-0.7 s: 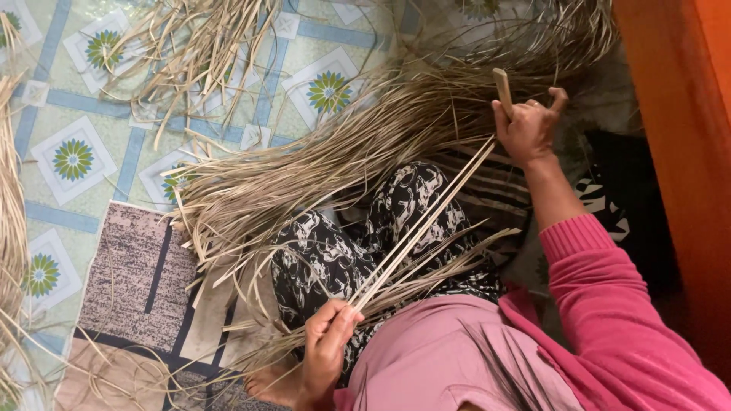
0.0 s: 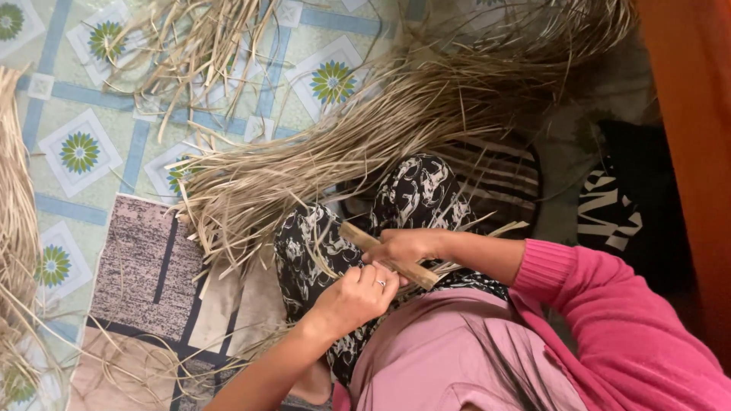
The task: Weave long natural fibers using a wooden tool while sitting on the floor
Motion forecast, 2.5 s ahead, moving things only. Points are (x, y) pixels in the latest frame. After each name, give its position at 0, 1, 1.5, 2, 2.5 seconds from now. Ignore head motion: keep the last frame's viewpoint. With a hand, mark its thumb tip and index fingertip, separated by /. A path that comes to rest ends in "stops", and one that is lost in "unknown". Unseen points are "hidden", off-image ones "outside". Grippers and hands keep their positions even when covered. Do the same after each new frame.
flat wooden stick tool: (388, 255) (365, 261) (360, 250) (418, 144) (375, 251)
few long pale fiber strips: (348, 277) (340, 258) (353, 267) (382, 255) (343, 265)
left hand: (393, 279)/(380, 276) (361, 264)/(370, 267) (366, 275)/(368, 276) (357, 317)/(367, 318) (347, 275)/(357, 280)
right hand: (364, 258)/(384, 276) (353, 255)/(345, 250) (343, 252)/(362, 252) (408, 144)/(401, 121) (366, 248)/(347, 225)

